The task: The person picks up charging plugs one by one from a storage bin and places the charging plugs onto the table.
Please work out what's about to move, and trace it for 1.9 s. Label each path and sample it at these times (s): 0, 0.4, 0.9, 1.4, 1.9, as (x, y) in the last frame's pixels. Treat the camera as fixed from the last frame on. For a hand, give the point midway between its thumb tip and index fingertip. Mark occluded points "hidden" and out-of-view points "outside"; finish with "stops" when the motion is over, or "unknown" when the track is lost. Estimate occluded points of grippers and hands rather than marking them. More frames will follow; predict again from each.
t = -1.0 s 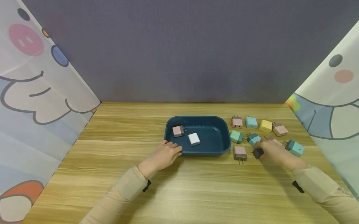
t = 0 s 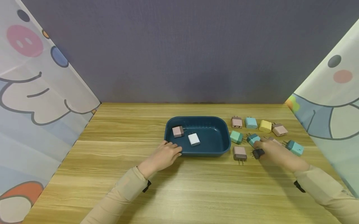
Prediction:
right hand: (260, 157) (256, 150) (248, 145) (242, 137) unknown

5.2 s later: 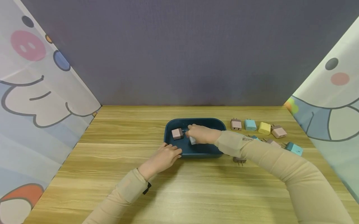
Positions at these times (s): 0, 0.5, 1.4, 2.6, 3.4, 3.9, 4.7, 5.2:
white charging plug: (193, 141) (196, 140) (206, 138) (225, 135) (243, 136) (254, 139) (267, 148) (272, 154)
right hand: (191, 142) (194, 142) (205, 141) (226, 139) (243, 140) (255, 143) (269, 152) (273, 159)

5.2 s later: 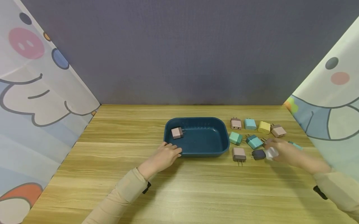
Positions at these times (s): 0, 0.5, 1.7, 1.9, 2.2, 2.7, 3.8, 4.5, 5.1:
white charging plug: (271, 153) (273, 158) (274, 162) stops
right hand: (273, 158) (274, 162) (276, 167) (276, 167) (276, 167) (269, 158) (223, 139) (196, 134) (182, 133)

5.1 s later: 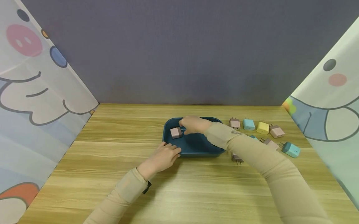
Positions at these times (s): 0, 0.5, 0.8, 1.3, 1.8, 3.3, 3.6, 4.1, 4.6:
pink and brown charging plug: (176, 133) (176, 133) (174, 133) (174, 134) (174, 134) (182, 134) (185, 136) (188, 137) (196, 137)
right hand: (181, 133) (174, 132) (173, 134) (171, 136) (172, 138) (180, 136) (183, 137) (188, 138) (194, 139)

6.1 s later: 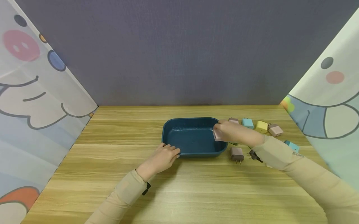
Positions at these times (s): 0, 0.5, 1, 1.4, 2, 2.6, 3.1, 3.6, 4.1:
pink and brown charging plug: hidden (226, 134) (241, 134) (251, 136) (266, 142) (279, 148) (282, 152) (284, 155) (287, 159)

